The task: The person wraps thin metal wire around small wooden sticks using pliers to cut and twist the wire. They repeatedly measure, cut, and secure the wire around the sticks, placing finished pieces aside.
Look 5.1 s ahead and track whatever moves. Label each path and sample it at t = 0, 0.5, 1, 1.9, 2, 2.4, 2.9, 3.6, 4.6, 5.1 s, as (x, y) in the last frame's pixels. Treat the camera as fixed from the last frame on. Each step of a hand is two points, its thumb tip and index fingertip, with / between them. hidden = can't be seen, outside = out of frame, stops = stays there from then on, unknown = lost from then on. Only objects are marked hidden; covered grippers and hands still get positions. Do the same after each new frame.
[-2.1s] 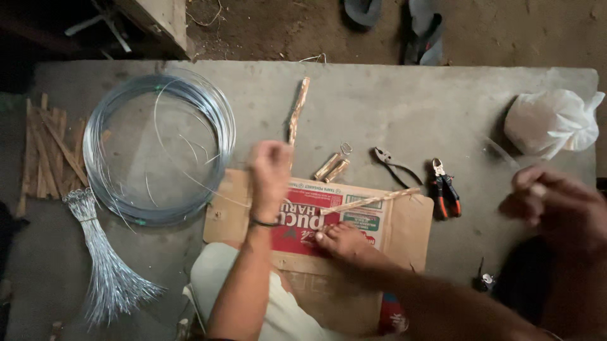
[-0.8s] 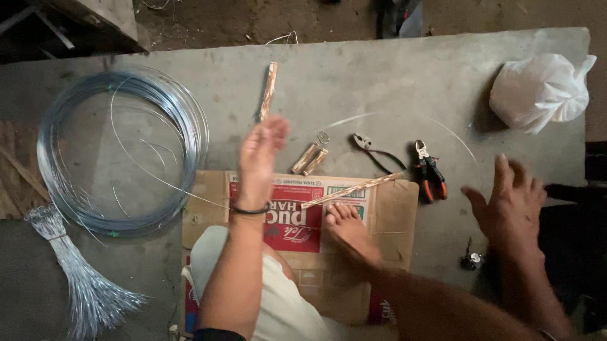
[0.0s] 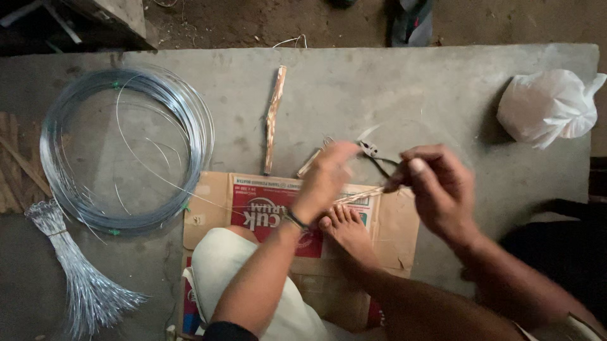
cut length of thin wire: (377, 129) (506, 155) (349, 140) (375, 151) (377, 150) (378, 148) (378, 145) stops
short wooden peg: (308, 165) (308, 157) (308, 147) (344, 172) (345, 172) (345, 173) (341, 167) (340, 172) stops
left hand: (347, 166)/(354, 149) (315, 158)/(308, 151) (307, 152)/(310, 143) (341, 175)/(343, 174) (342, 175)/(343, 176) (342, 176)/(330, 165) (344, 179)/(327, 162) (336, 177)/(336, 166) (337, 177)/(341, 172) (339, 181)/(341, 177)
right hand: (415, 168)/(405, 161) (324, 209)/(327, 194) (354, 186)/(351, 177) (365, 185)/(362, 183) (366, 186)/(362, 184) (364, 186)/(360, 185) (364, 183)/(362, 181) (355, 188)/(355, 177) (362, 185)/(354, 180) (361, 189)/(351, 184)

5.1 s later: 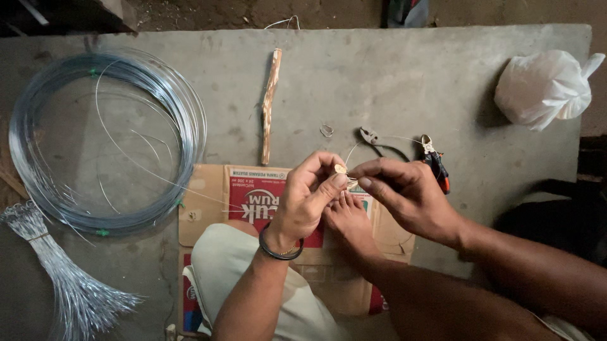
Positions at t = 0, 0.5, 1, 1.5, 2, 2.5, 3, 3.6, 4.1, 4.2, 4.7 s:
short wooden peg: (340, 171) (340, 174) (341, 175) (342, 176) (345, 178) (342, 179) (346, 202) (353, 196) (350, 187) (349, 186) (353, 172)
left hand: (341, 176)/(343, 172) (341, 175)/(346, 174) (335, 174)/(346, 174) (340, 175)/(347, 178) (343, 175)/(351, 179) (340, 181)/(349, 182) (343, 211)/(353, 201) (344, 209)/(353, 191) (347, 183)/(353, 169) (348, 177)/(352, 167) (353, 175)/(356, 168)
right hand: (365, 184)/(353, 179) (365, 183)/(355, 181) (366, 182)/(358, 179) (367, 182)/(360, 178) (367, 182)/(364, 175) (364, 191)/(359, 177) (369, 215)/(362, 194) (372, 204)/(372, 188) (378, 179)/(369, 175) (377, 180)/(369, 174) (370, 181)/(371, 175)

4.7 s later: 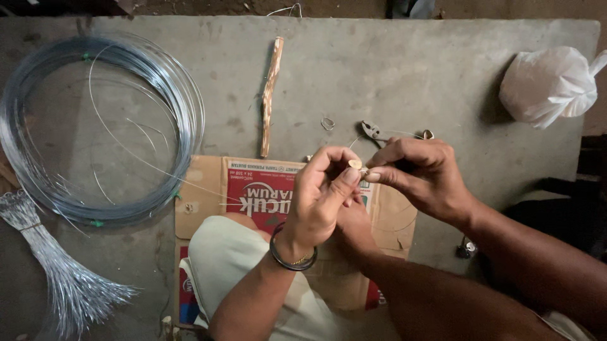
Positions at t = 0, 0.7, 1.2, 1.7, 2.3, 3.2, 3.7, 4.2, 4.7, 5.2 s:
cut length of thin wire: (394, 133) (399, 130) (370, 164) (360, 173) (354, 169) (306, 104) (322, 126) (333, 135) (345, 149) (352, 149)
short wooden peg: (355, 167) (356, 179) (315, 145) (311, 147) (301, 143) (249, 124) (292, 135) (305, 144) (316, 156) (317, 158)
black-handled steel pliers: (375, 134) (375, 134) (375, 134) (371, 134) (370, 150) (415, 87) (472, 127) (379, 164) (364, 176) (360, 179)
left hand: (354, 170)/(358, 162) (354, 187)/(357, 171) (316, 151)/(319, 142) (310, 155)/(314, 147) (298, 149)/(305, 143) (252, 129)/(256, 124) (292, 141)/(294, 131) (306, 150)/(305, 137) (315, 163)/(317, 150) (316, 165)/(318, 149)
right hand: (372, 176)/(373, 170) (371, 187)/(370, 182) (411, 119)/(385, 119) (379, 158)/(389, 137) (385, 155)/(387, 149) (420, 130)/(436, 122) (517, 185)/(473, 133) (392, 193)/(382, 153) (387, 197)/(367, 163) (375, 205)/(356, 162)

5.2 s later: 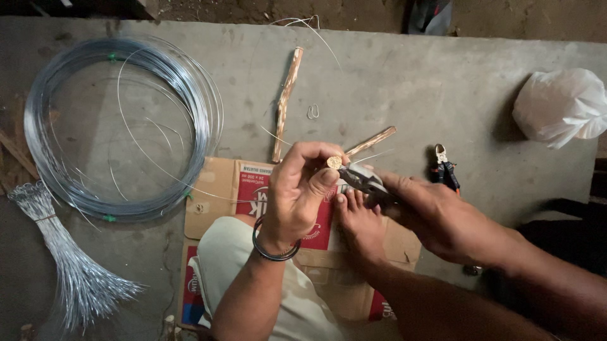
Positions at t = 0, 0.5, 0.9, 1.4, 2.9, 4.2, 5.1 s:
cut length of thin wire: (368, 157) (366, 163) (355, 184) (344, 68) (359, 167) (369, 168) (370, 170)
short wooden peg: (334, 163) (338, 167) (343, 176) (335, 157) stops
black-handled steel pliers: (374, 187) (378, 184) (390, 203) (392, 178) (374, 175) (385, 163) (381, 165)
left hand: (333, 169)/(335, 155) (337, 171)/(338, 159) (342, 181)/(344, 165) (334, 164)/(334, 150) (339, 164)/(338, 152) (337, 165)/(331, 150) (336, 169)/(332, 153)
right hand: (387, 213)/(370, 170) (400, 215)/(379, 164) (417, 210)/(376, 208) (408, 207)/(399, 183) (399, 200)/(385, 155) (417, 194)/(392, 148) (416, 185)/(387, 150)

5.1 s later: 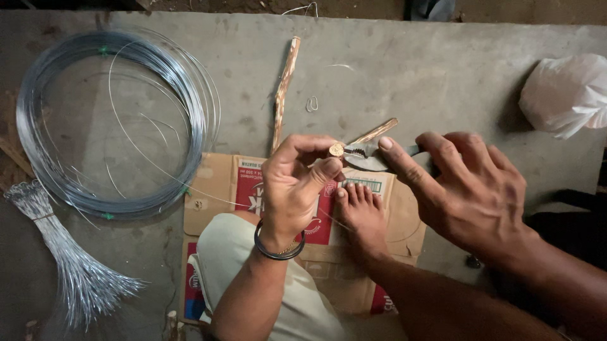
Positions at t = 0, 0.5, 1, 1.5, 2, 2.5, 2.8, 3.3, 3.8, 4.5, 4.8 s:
cut length of thin wire: (370, 163) (377, 181) (379, 172) (379, 178) (381, 177) (378, 172) (382, 176) (377, 170) (383, 173) (395, 173) (389, 172)
black-handled steel pliers: (381, 157) (381, 175) (381, 166) (381, 172) (390, 156) (376, 164) (376, 164) (392, 150) (377, 162) (396, 158) (383, 162)
right hand: (418, 177)/(387, 142) (402, 198)/(384, 163) (407, 196)/(384, 144) (405, 199)/(383, 156) (408, 187)/(393, 146) (414, 191)/(386, 145) (413, 187)/(386, 148) (408, 181)/(390, 135) (408, 187)/(384, 146) (409, 177)/(390, 156) (406, 190)/(383, 145)

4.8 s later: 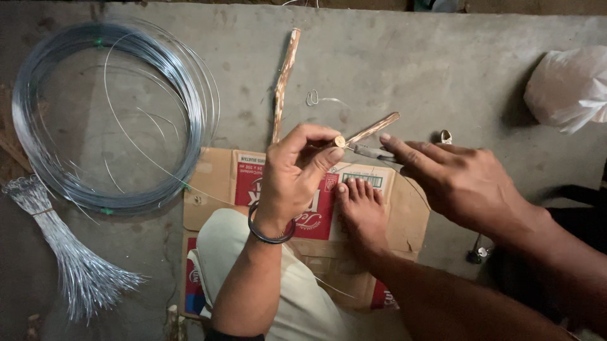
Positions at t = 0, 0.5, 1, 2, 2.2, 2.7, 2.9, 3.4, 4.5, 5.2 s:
cut length of thin wire: (389, 166) (394, 179) (408, 164) (381, 121) (380, 130) (357, 118) (361, 125) (344, 161) (358, 91) (336, 53)
short wooden peg: (339, 142) (339, 143) (326, 131) (329, 134) (325, 133) (210, 110) (220, 106) (227, 112) (238, 39) (141, 21)
black-handled steel pliers: (382, 154) (381, 163) (413, 126) (420, 143) stops
left hand: (340, 149)/(335, 137) (339, 151)/(335, 138) (328, 139)/(323, 129) (331, 142)/(337, 124) (326, 140)/(329, 124) (211, 111)/(212, 100) (221, 109)/(223, 100) (229, 113)/(230, 105) (234, 46)/(235, 32) (158, 44)/(151, 21)
right hand: (406, 183)/(383, 138) (399, 181)/(384, 149) (430, 141)/(411, 144) (440, 118)/(428, 100) (415, 145)/(404, 129) (458, 127)/(449, 122) (447, 142)/(440, 138) (421, 195)/(419, 199) (434, 133)/(428, 131) (369, 67)/(364, 66)

